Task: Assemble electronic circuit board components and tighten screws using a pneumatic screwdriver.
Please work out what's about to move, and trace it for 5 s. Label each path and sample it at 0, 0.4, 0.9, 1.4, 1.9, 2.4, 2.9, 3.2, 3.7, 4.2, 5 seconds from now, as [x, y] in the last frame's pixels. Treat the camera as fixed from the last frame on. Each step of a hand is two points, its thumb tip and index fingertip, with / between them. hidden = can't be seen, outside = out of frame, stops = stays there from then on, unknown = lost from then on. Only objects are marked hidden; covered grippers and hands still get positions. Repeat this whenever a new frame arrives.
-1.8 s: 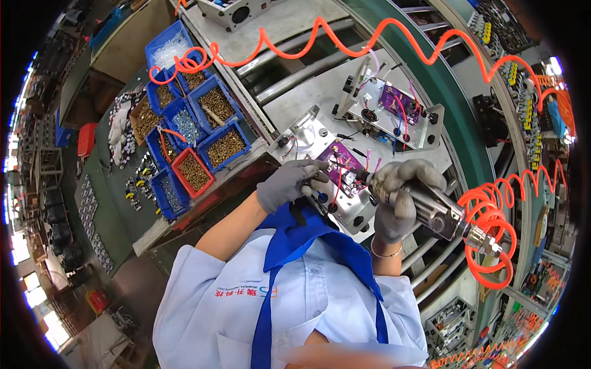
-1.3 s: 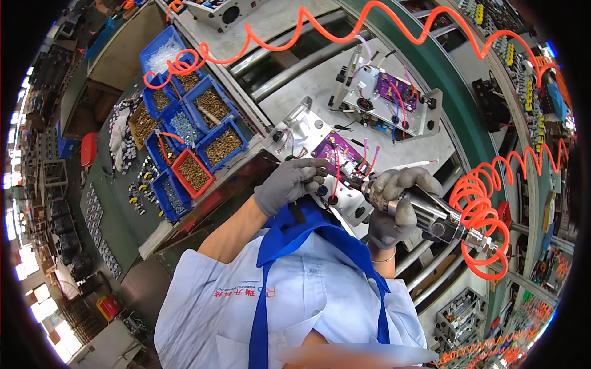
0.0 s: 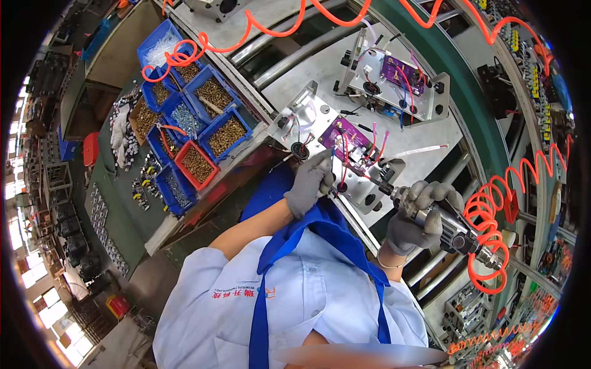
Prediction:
pneumatic screwdriver: [443, 226] [447, 229] [429, 191] [411, 179] [426, 184] [416, 172] [387, 139] [381, 137] [487, 231] [395, 171] hidden
left hand: [327, 160]/[334, 158] [342, 160]/[339, 165] [342, 165]/[335, 167] [343, 169]/[335, 172] [342, 167]/[333, 173] [341, 168]/[332, 174] [344, 170]/[336, 170] [344, 171]/[337, 168] [342, 160]/[332, 161] [283, 158]/[292, 161] [150, 119]/[145, 109]
right hand: [436, 214]/[456, 186] [441, 220]/[467, 193] [403, 180]/[428, 157] [374, 160]/[389, 137] [392, 165]/[413, 140] [380, 154]/[398, 132] [348, 130]/[359, 104] [341, 132]/[345, 108] [483, 196]/[498, 188] [398, 168]/[403, 173] [297, 157]/[317, 135]

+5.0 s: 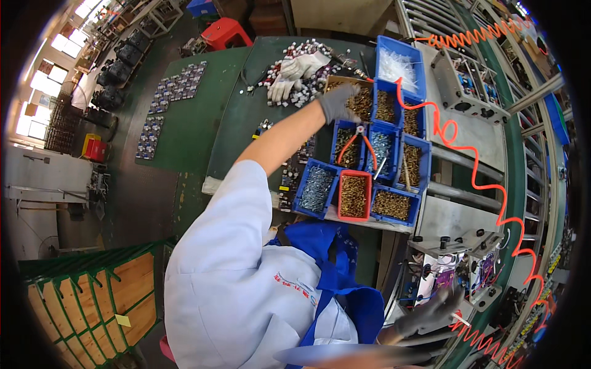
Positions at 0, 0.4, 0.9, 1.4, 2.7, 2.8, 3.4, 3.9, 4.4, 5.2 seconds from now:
circuit board with yellow transformer: [261, 132] [265, 137] [242, 142] [357, 193] [455, 299] [465, 300] [471, 280] [476, 255] [458, 276] [397, 315]
circuit board with yellow transformer: [286, 147] [286, 147] [274, 142] [364, 209] [494, 278] [493, 276] [488, 275] [481, 277] [482, 279] [483, 283]
left hand: [352, 108]/[355, 95] [275, 134]/[266, 120] [236, 140]/[245, 136] [351, 179]/[368, 189] [451, 302]/[458, 286] [458, 300]/[474, 286] [459, 287]/[472, 278] [481, 250]/[472, 249] [444, 284]/[464, 255] [405, 327]/[414, 311]
right hand: [450, 291]/[463, 288] [312, 167]/[316, 154] [277, 141]/[280, 133] [377, 210]/[389, 202] [492, 284]/[495, 283] [492, 281]/[494, 280] [485, 281]/[489, 277] [479, 281]/[483, 275] [469, 292]/[487, 274] [392, 327]/[403, 321]

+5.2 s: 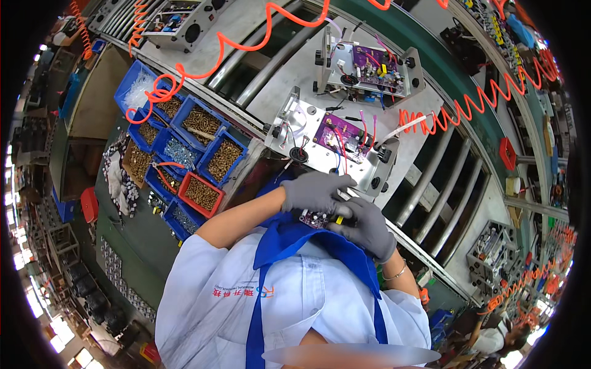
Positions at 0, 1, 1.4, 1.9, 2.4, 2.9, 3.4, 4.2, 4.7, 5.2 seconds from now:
circuit board with yellow transformer: [323, 218] [321, 160] [324, 157] [328, 156] [333, 167] [333, 167] [333, 167] hidden hidden hidden
circuit board panel with yellow transformers: hidden hidden hidden hidden outside outside outside [158, 300] [106, 275] [108, 255]
left hand: [349, 214]/[351, 185] [302, 167]/[302, 152] [302, 155]/[299, 146] [300, 156]/[297, 157] [277, 165]/[281, 167] [239, 202]/[244, 199] [207, 216]/[212, 218] [228, 201]/[269, 183] [130, 256]/[108, 234] [116, 232]/[131, 219]
right hand: [333, 231]/[339, 213] [331, 172]/[338, 159] [335, 167]/[339, 153] [337, 167]/[340, 154] [405, 95]/[409, 76] outside outside [271, 237]/[263, 129] [170, 182]/[169, 178] [179, 178]/[171, 169]

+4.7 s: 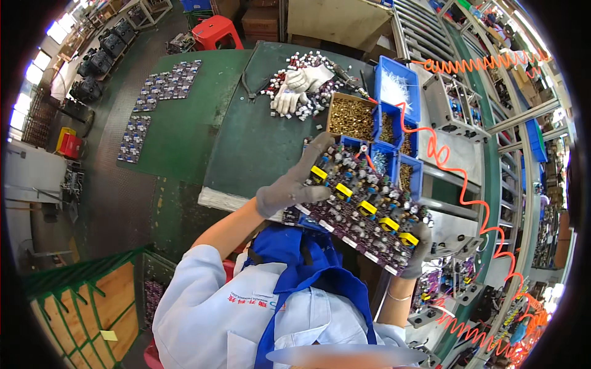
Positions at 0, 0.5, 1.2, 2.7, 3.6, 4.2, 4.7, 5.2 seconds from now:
circuit board panel with yellow transformers: [362, 205] [369, 196] [309, 236] [279, 233] [302, 208] [260, 211] [259, 218] [264, 223]
circuit board with yellow transformer: hidden hidden hidden hidden hidden hidden [236, 180] [251, 139]
left hand: [327, 189]/[327, 135] [318, 138]/[336, 155] [302, 196]/[280, 211] [293, 201]/[281, 203] [294, 124]/[292, 112] [271, 182]/[262, 184] [256, 136]/[250, 157] [280, 163]/[274, 160]
right hand: [424, 226]/[407, 208] [420, 226]/[406, 201] [356, 242]/[337, 228] [318, 250]/[307, 233] [322, 218]/[323, 203] [275, 179]/[281, 192] [269, 185]/[261, 202] [287, 203]/[296, 187]

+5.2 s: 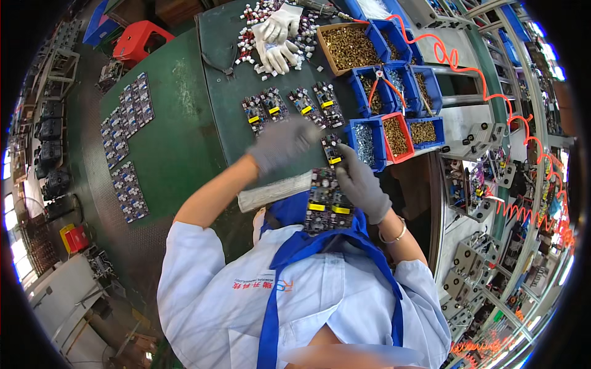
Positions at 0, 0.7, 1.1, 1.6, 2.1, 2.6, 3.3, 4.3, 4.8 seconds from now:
circuit board panel with yellow transformers: [330, 200] [346, 211] [308, 178] [302, 174] [300, 165] stops
circuit board with yellow transformer: hidden [319, 218] [284, 266] [278, 180] [271, 175] stops
purple circuit board panel with blue parts: [129, 192] [129, 192] [129, 192] [129, 192] [130, 194] [141, 188] [148, 188] [175, 211] [217, 176]
left hand: [313, 133]/[298, 131] [316, 174]/[321, 201] [305, 217]/[303, 241] [271, 146]/[265, 150] [139, 194]/[126, 205] [148, 208]/[145, 217] [145, 206]/[155, 208] [152, 170]/[160, 173] [139, 162]/[151, 172]
right hand: [341, 169]/[339, 148] [342, 184]/[336, 197] [290, 151]/[297, 155] [288, 152]/[288, 138] [197, 175]/[197, 164] [152, 190]/[161, 175] [163, 193]/[176, 177] [154, 167]/[167, 176] [196, 126]/[220, 136]

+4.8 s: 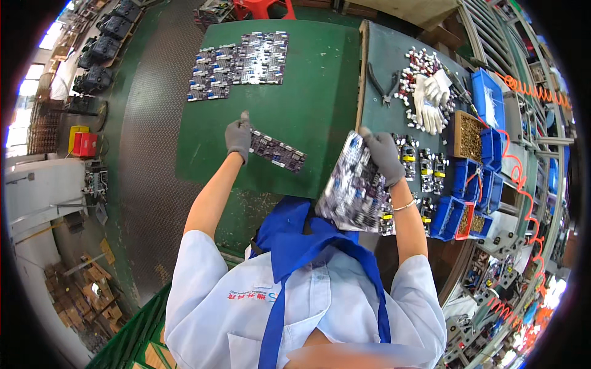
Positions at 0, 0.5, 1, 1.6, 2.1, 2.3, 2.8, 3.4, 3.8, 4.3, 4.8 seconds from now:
purple circuit board panel with blue parts: [356, 187] [338, 194] [327, 216] [356, 222] [382, 230] [375, 213] [331, 181] [314, 206] [348, 212] [332, 205] [303, 200]
small purple circuit board: [264, 145] [276, 151] [276, 151] [276, 151] [276, 151] [276, 151] [276, 151] [277, 158] [268, 170] [265, 148] [270, 150]
small purple circuit board: [290, 158] [297, 173] [297, 173] [297, 173] [297, 173] [297, 173] [297, 173] [293, 171] [304, 172] [294, 150] [302, 152]
small purple circuit board: hidden hidden hidden [297, 125] [325, 146] [327, 128] [290, 109] stops
small purple circuit board: hidden hidden hidden [324, 145] [353, 159] [352, 142] [332, 128] [327, 136] stops
left hand: [247, 112]/[250, 130] [326, 137]/[311, 137] [345, 166]/[317, 179] [271, 96]/[279, 106] [308, 111]/[301, 119] [299, 104]/[317, 105] [288, 106]/[280, 104] [268, 160]/[278, 147] [273, 173]/[279, 170] [254, 134]/[261, 135] [291, 172]/[283, 177]
right hand: [361, 130]/[371, 151] [334, 141]/[344, 155] [339, 176]/[347, 187] [332, 167]/[332, 163] [345, 164]/[343, 176] [354, 148]/[347, 167] [332, 131]/[324, 140] [307, 158]/[306, 172] [309, 157]/[304, 173] [306, 152]/[305, 169] [317, 150]/[317, 166]

